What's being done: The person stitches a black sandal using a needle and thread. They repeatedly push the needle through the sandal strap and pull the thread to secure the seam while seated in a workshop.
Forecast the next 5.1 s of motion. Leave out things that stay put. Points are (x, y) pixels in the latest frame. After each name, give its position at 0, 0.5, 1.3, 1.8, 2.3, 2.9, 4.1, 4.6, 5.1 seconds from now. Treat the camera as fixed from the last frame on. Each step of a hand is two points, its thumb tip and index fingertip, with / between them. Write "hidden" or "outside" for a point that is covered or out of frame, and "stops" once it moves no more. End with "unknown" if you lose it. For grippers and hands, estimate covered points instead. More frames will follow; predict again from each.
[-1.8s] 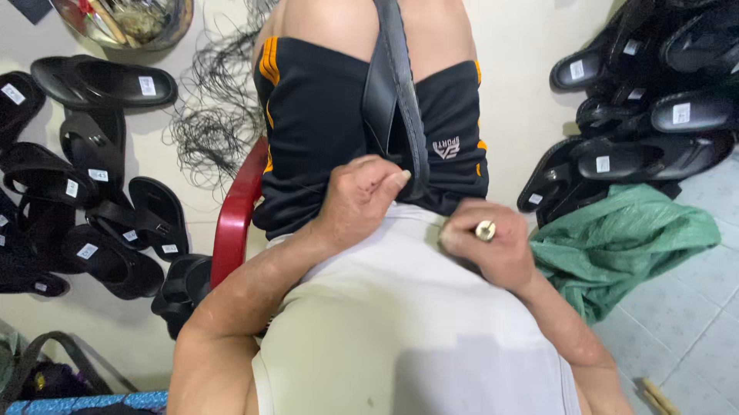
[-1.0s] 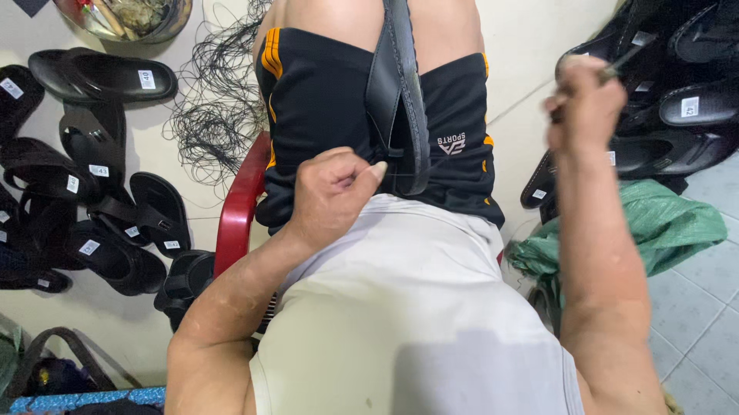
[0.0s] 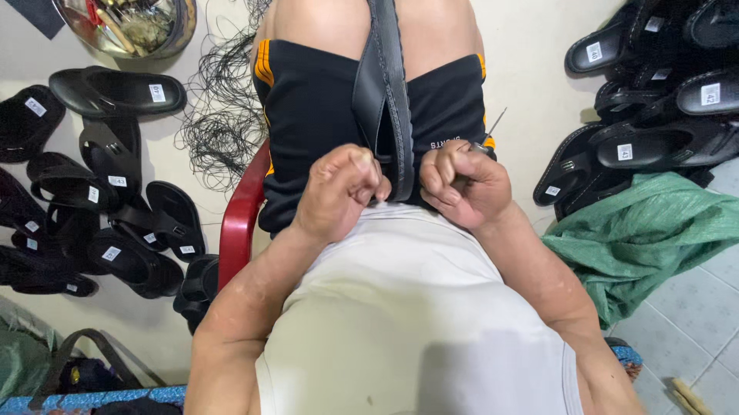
black sandal: (385, 92) (384, 95) (374, 133) (374, 133) (381, 135) (382, 128) (384, 135) stops
stitching awl with brass-capped handle: (480, 148) (438, 187) (474, 237) (428, 237) (433, 225) (424, 218) (433, 210) (432, 210) (447, 223)
black stitching thread: (404, 194) (396, 188) (408, 237) (347, 220) hidden hidden (397, 201) (395, 198) (416, 210)
left hand: (369, 165)/(375, 184) (388, 178)/(391, 198) (389, 242)/(386, 246) (309, 211)/(296, 199) (399, 222)/(395, 193) (397, 218)/(390, 189) (385, 193)/(392, 186) (390, 197)/(390, 185) (400, 210)/(402, 201)
right hand: (456, 159)/(449, 181) (402, 177)/(411, 190) (432, 219)/(437, 232) (433, 242)/(420, 235) (441, 232)/(430, 229) (432, 217)/(412, 216) (435, 210)/(426, 209) (432, 212)/(424, 208) (452, 237)/(450, 227)

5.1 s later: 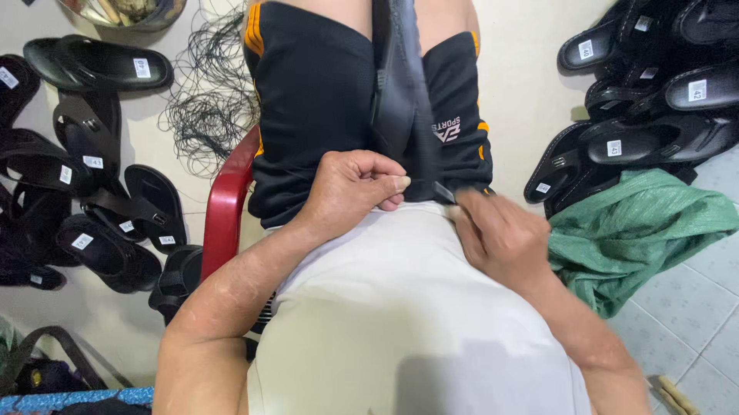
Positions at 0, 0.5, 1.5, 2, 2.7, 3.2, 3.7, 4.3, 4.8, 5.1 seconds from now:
stitching awl with brass-capped handle: (453, 198) (455, 212) (481, 196) (578, 95) (506, 181) (492, 158) (486, 189) (435, 187) (449, 177) (428, 174)
black stitching thread: (420, 184) (397, 189) (405, 203) (465, 135) (406, 184) (409, 197) (414, 195) hidden hidden hidden
left hand: (403, 184)/(406, 175) (372, 178)/(378, 167) (388, 198)/(387, 200) (387, 194)/(378, 182) (367, 205)/(357, 167) (379, 186)/(377, 201) (367, 193)/(366, 193) (403, 202)/(392, 163) (416, 190)/(407, 149) (402, 189)/(401, 146)
right hand: (458, 212)/(455, 203) (424, 203)/(432, 185) (442, 221)/(429, 200) (523, 92)/(525, 94) (468, 183)/(457, 176) (460, 168)/(466, 190) (457, 198)/(461, 178) (446, 199)/(434, 186) (472, 188)/(459, 186) (446, 179)/(421, 170)

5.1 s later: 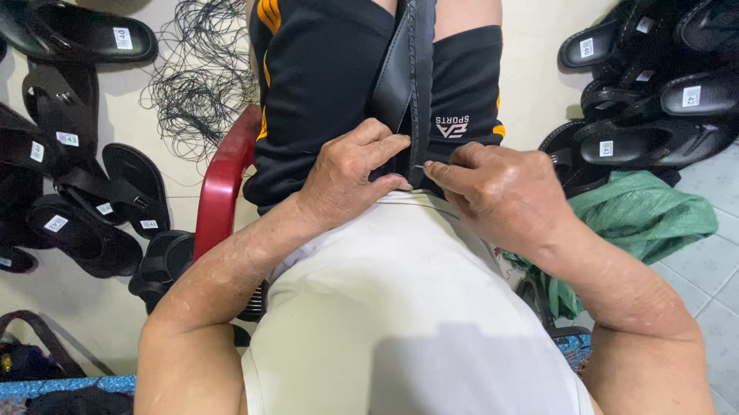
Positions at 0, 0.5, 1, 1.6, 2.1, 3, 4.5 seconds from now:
black sandal: (406, 69) (421, 61) (420, 48) stops
stitching awl with brass-capped handle: (435, 171) (452, 162) (453, 157) (504, 198) (483, 172) (497, 167) (700, 119)
black stitching thread: hidden (417, 165) (417, 153) (459, 175) (435, 168) (435, 165) (409, 164)
left hand: (406, 184)/(408, 140) (413, 171)/(409, 172) (407, 155)/(410, 138) (415, 153)/(422, 137) (415, 153)/(417, 160) (413, 135)/(407, 155) (228, 102)/(233, 119)
right hand: (453, 176)/(429, 166) (466, 168)/(455, 164) (457, 159)/(451, 156) (496, 208)/(494, 197) (442, 183)/(453, 190) (452, 190)/(455, 190) (688, 100)/(686, 105)

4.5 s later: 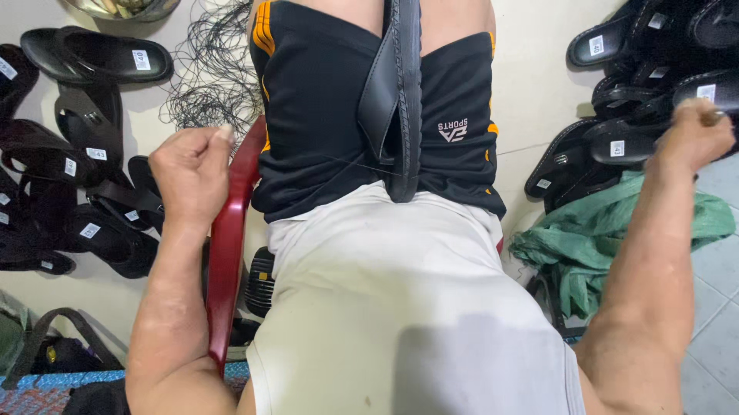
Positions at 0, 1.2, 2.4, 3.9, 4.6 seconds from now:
black sandal: (395, 90) (395, 90) (415, 53) (395, 98) (400, 101)
stitching awl with brass-capped handle: (710, 116) (493, 187) (424, 166) (453, 176) (429, 196)
black stitching thread: (404, 173) (423, 183) hidden hidden hidden
left hand: (225, 129)/(232, 143) (398, 184)/(413, 179) (395, 116)/(397, 108) (375, 157)/(384, 137) (393, 200)/(398, 164)
right hand: (697, 97)/(696, 101) (434, 195)/(457, 222) (405, 151)/(419, 127) (449, 187)/(448, 158) (438, 206)/(426, 199)

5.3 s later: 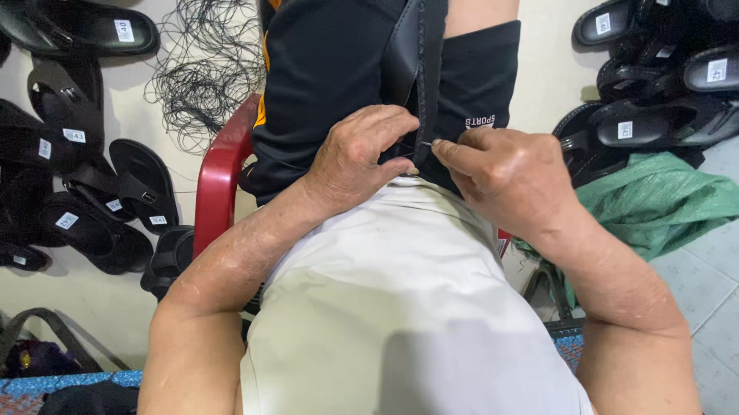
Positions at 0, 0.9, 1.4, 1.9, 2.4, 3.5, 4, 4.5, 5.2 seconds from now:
black sandal: (418, 63) (433, 79) (421, 59) stops
stitching awl with brass-capped handle: (440, 146) (445, 169) (443, 165) (444, 159) (503, 200) (513, 138) (672, 48) (607, 78) (516, 121)
black stitching thread: hidden (414, 161) (416, 164) (408, 153) (457, 172) (432, 170) (508, 99) (344, 146) (420, 175)
left hand: (413, 161)/(420, 121) (414, 179)/(412, 162) (408, 179)/(404, 186) (398, 158)/(402, 145) (416, 150)/(424, 135) (404, 169)/(405, 170) (396, 151)/(369, 175) (203, 89)/(193, 103) (382, 141)/(378, 168)
right hand: (458, 157)/(436, 154) (442, 174)/(439, 167) (443, 173)/(439, 165) (440, 166)/(439, 156) (497, 207)/(494, 196) (470, 174)/(457, 167) (607, 51)/(610, 46) (726, 75)/(712, 69) (481, 131)/(473, 153)

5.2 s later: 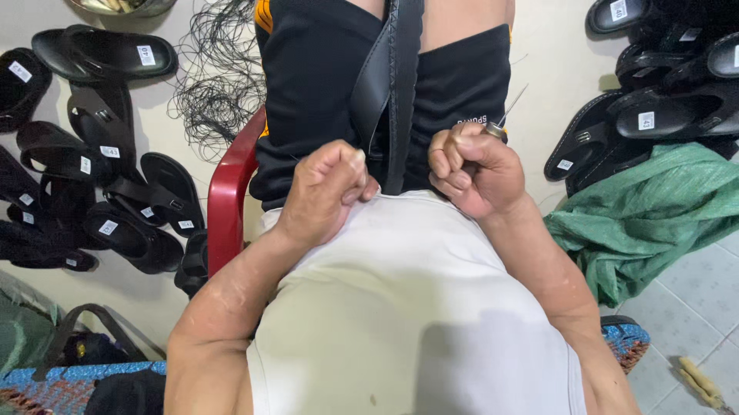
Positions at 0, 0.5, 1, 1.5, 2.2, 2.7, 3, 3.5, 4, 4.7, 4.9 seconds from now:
black sandal: (390, 78) (390, 78) (390, 78) (406, 70) stops
stitching awl with brass-capped handle: (494, 131) (499, 176) (427, 174) (438, 168) (420, 158) (425, 162) (422, 159) (431, 161) (432, 159) (469, 186) (465, 181)
black stitching thread: (402, 187) (394, 174) (363, 166) hidden hidden (391, 161) (396, 154) (402, 157) (405, 157) (433, 168) (409, 169)
left hand: (363, 157)/(361, 182) (319, 168)/(322, 171) (342, 170)/(327, 139) (409, 187)/(396, 136) (404, 170)/(399, 130) (371, 169)/(381, 175) (386, 154)/(389, 141) (388, 166)/(397, 162) (391, 163)/(382, 150) (396, 161)/(384, 135) (374, 160)/(364, 138)
right hand: (461, 142)/(454, 164) (459, 194)/(466, 160) (440, 183)/(434, 171) (450, 175)/(441, 166) (424, 163)/(417, 162) (430, 166)/(425, 158) (426, 166)/(422, 157) (434, 171)/(431, 157) (433, 168)/(430, 156) (471, 197)/(464, 188) (429, 187)/(447, 156)

